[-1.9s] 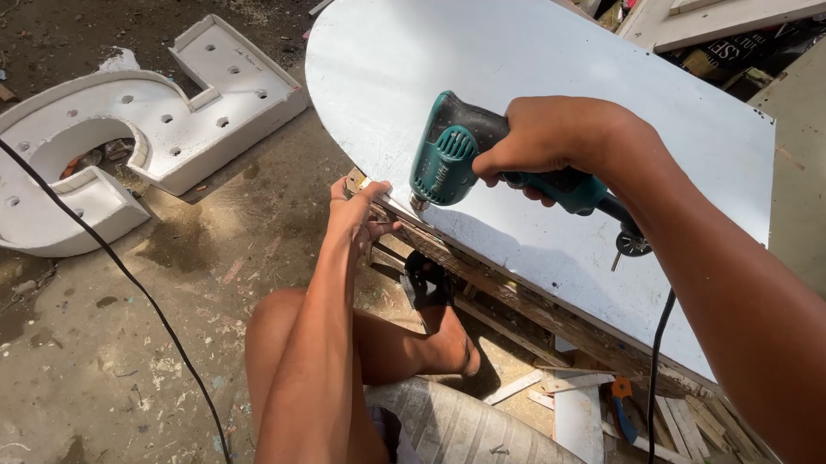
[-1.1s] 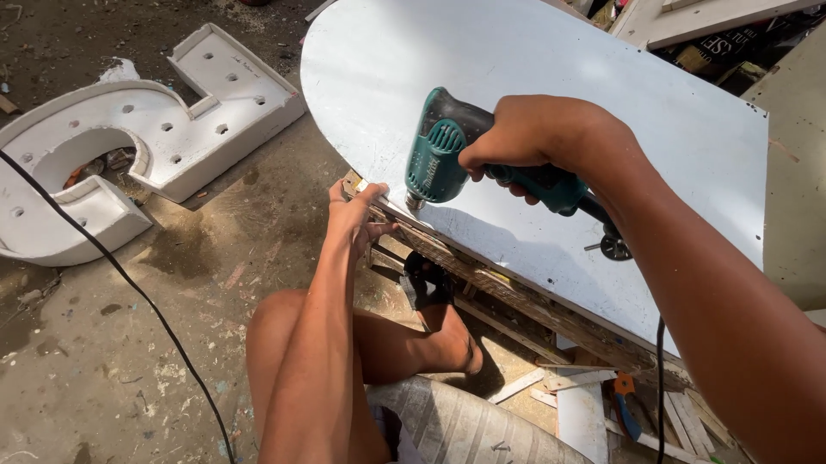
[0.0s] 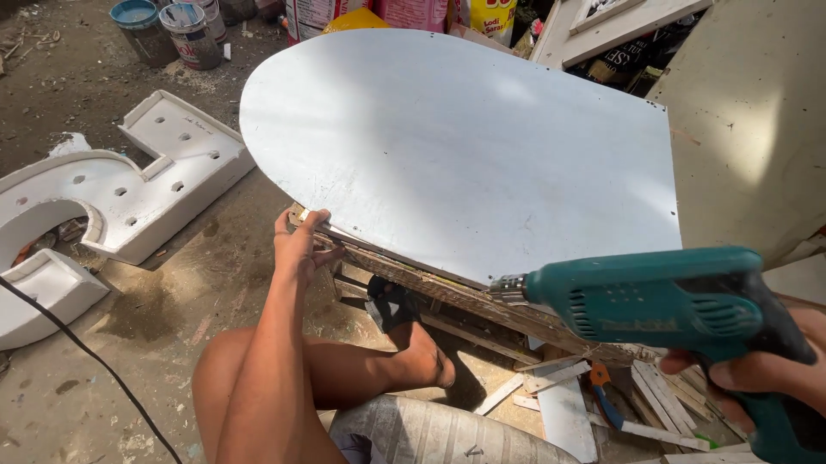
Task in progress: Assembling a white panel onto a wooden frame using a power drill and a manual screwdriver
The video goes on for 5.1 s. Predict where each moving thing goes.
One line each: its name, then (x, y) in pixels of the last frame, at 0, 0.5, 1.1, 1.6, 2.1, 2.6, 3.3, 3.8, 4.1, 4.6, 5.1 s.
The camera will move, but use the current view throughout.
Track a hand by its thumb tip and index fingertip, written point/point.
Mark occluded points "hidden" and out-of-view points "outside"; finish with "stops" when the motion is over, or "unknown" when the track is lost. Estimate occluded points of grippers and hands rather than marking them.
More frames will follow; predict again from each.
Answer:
teal power drill: (671, 309) (783, 337) (816, 358) (801, 370) (764, 349) (781, 370) (683, 399) (646, 418) stops
small dark screw: hidden hidden hidden hidden hidden hidden hidden hidden hidden (465, 458) outside
left hand: (327, 213)/(290, 210) (329, 217)/(288, 215) (320, 218)/(277, 215) (321, 214)/(282, 215) (326, 213)/(287, 211) (324, 217)/(287, 213) (305, 217)/(304, 213) (303, 215)/(302, 212) (322, 213)/(283, 211) (315, 223)/(272, 234) outside
right hand: (716, 363)/(686, 300) (777, 377)/(732, 359) (788, 374)/(735, 354) (792, 398)/(740, 381) (762, 392)/(713, 371) (748, 394)/(730, 379) (662, 410)/(646, 396) (646, 438)/(642, 458) (652, 410)/(631, 412) outside outside

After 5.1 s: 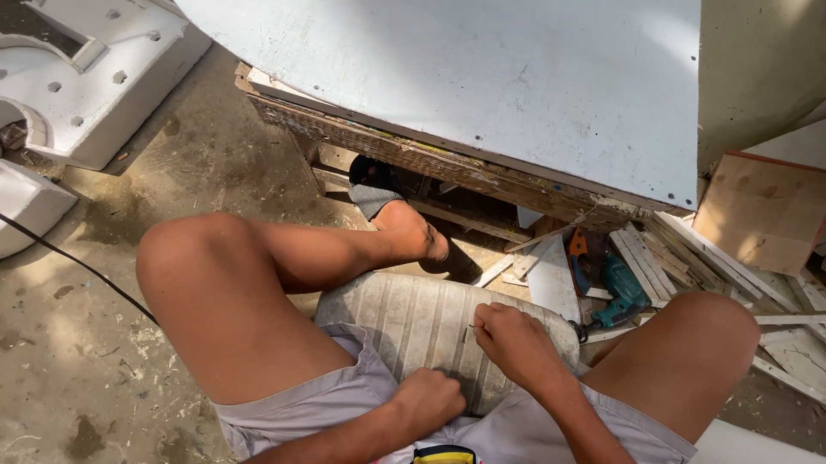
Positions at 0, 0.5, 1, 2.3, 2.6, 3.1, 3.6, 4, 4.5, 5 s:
red-handled screwdriver: hidden hidden hidden (455, 69) (461, 71) (535, 70) (581, 70) (540, 78) (520, 71) (512, 62)
small dark screw: (472, 326) (493, 312) (520, 149) hidden (489, 132) (481, 135) (473, 138) (464, 136) (463, 137) (474, 126)
left hand: (447, 402)/(445, 414) (451, 400)/(447, 406) (451, 391)/(458, 377) (465, 59)/(451, 44) (466, 58)/(463, 62) (537, 84)/(543, 53) (487, 140)/(491, 123) (483, 135)/(484, 129) (479, 133)/(483, 131) (486, 128)/(490, 133)
right hand: (486, 329)/(494, 340) (490, 313)/(499, 327) (529, 146)/(522, 142) (485, 138)/(484, 133) (469, 135)/(497, 149) (517, 99)/(513, 94) (568, 86)/(615, 3) (533, 89)/(560, 18) (539, 63)/(528, 12) (532, 46)/(518, 19)

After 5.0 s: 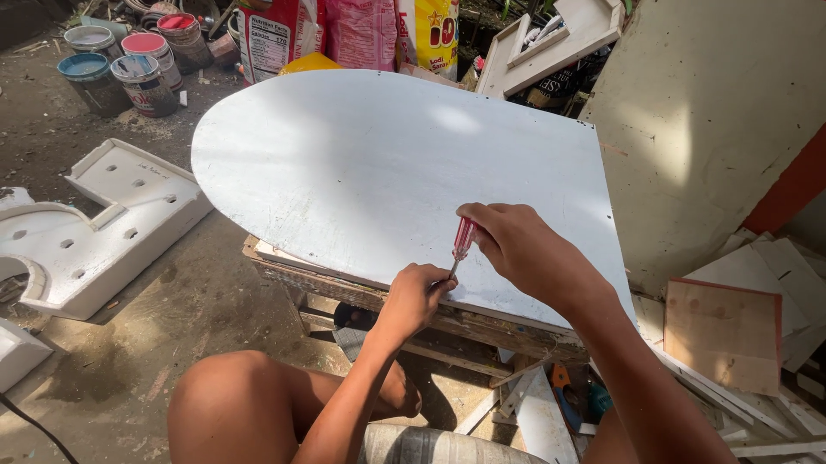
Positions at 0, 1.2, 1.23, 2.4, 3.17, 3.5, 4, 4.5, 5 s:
red-handled screwdriver: (461, 246) (476, 251) (477, 251) (468, 254) stops
left hand: (451, 283)/(455, 286) (458, 276)/(462, 285) stops
right hand: (473, 237)/(462, 218) (493, 241)/(490, 233) (489, 242)/(490, 235) (465, 238)/(484, 226) (467, 240)/(469, 224) (469, 237)/(492, 228) (481, 241)/(488, 233) (469, 238)/(478, 235) (473, 247)/(472, 235)

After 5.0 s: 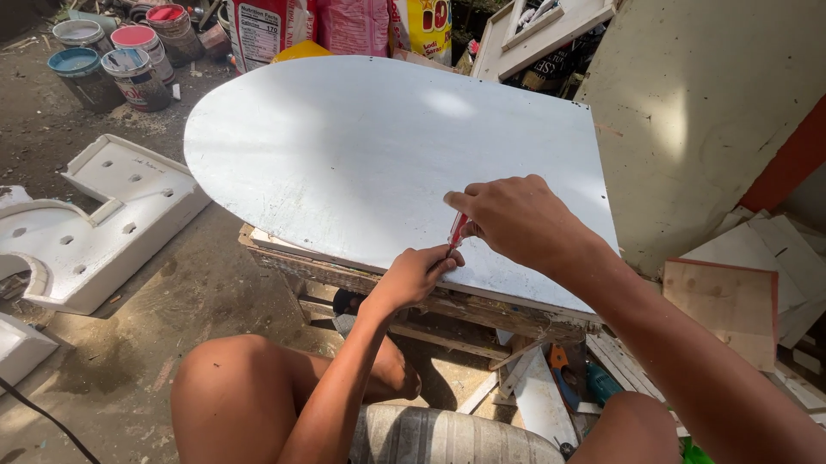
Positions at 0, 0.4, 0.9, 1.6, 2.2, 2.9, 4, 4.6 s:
red-handled screwdriver: (457, 233) (458, 238) (461, 231) (463, 237) (464, 253) (492, 283) (496, 276) (460, 241)
small dark screw: hidden hidden hidden hidden (442, 274) (442, 274) (455, 285) (430, 253)
left hand: (457, 258)/(454, 273) (475, 252)/(466, 238) (475, 246)/(467, 240) (473, 250)/(461, 231) (440, 267)/(440, 263) (418, 286)/(426, 268) (434, 280)/(430, 264) (444, 286)/(434, 267)
right hand: (464, 227)/(463, 216) (459, 214)/(478, 216) (464, 231)/(475, 230) (458, 211)/(488, 218) (477, 253)/(485, 245) (547, 343)/(490, 283) (513, 288)/(506, 283) (451, 229)/(457, 238)

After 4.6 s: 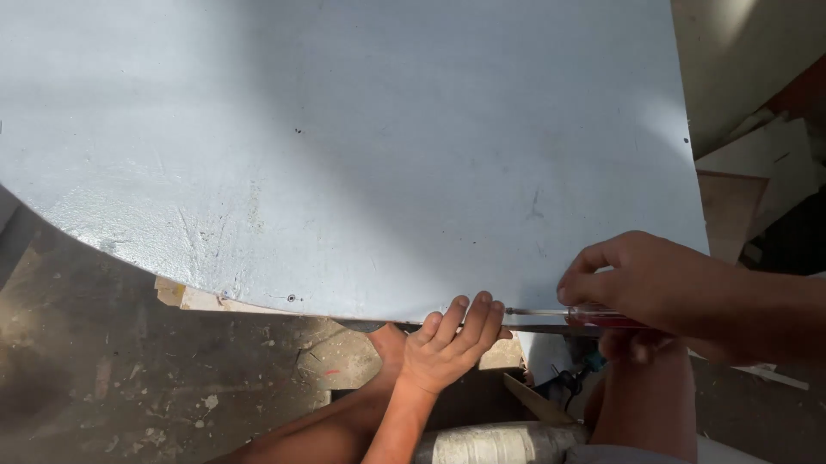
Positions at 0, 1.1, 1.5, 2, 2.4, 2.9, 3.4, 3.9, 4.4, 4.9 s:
red-handled screwdriver: (578, 316) (591, 323) (572, 310) (596, 321) (573, 308) (589, 331) (591, 321) (605, 349) (602, 328) (597, 342)
small dark screw: (508, 311) (528, 318) (520, 312) (525, 318) (517, 309) (518, 314) (521, 312) (522, 320) (526, 314) (518, 318)
left hand: (510, 329)/(497, 306) (523, 333)/(506, 305) (528, 345)/(510, 308) (506, 310)/(510, 308) (519, 331)/(507, 308) (505, 306)/(506, 306) (510, 306)/(502, 312) (503, 313)/(512, 314) (510, 305)/(509, 310) (511, 316)/(514, 314)
right hand: (566, 298)/(562, 297) (556, 320)/(564, 296) (635, 315)/(620, 308) (592, 329)/(571, 312) (632, 296)/(621, 313) (570, 311)/(580, 303) (641, 318)/(619, 331) (602, 346)/(606, 337) (644, 332)/(633, 349) (596, 308)/(613, 339)

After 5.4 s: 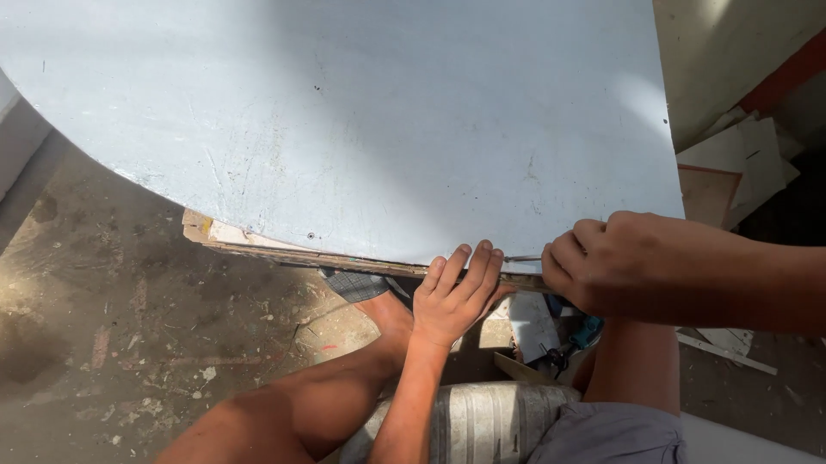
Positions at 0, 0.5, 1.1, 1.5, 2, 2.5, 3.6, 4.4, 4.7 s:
red-handled screwdriver: (546, 258) (580, 261) (569, 234) (567, 264) (573, 263) (561, 247) (555, 251) (561, 253) (562, 259)
small dark screw: (506, 259) (513, 259) (513, 275) (533, 295) (537, 288) (504, 258) (510, 262) stops
left hand: (506, 273)/(496, 252) (505, 262)/(498, 251) (488, 279)/(493, 259) (469, 255)/(476, 242) (508, 283)/(500, 262) (471, 199)/(465, 224) (471, 210)/(472, 233) stops
right hand: (605, 238)/(564, 266) (580, 257)/(574, 271) (579, 236)/(575, 207) (586, 258)/(571, 239) (601, 262)/(592, 250) (593, 247)/(565, 255) (566, 250)/(562, 252) (584, 260)/(581, 252) (565, 257)/(562, 271)

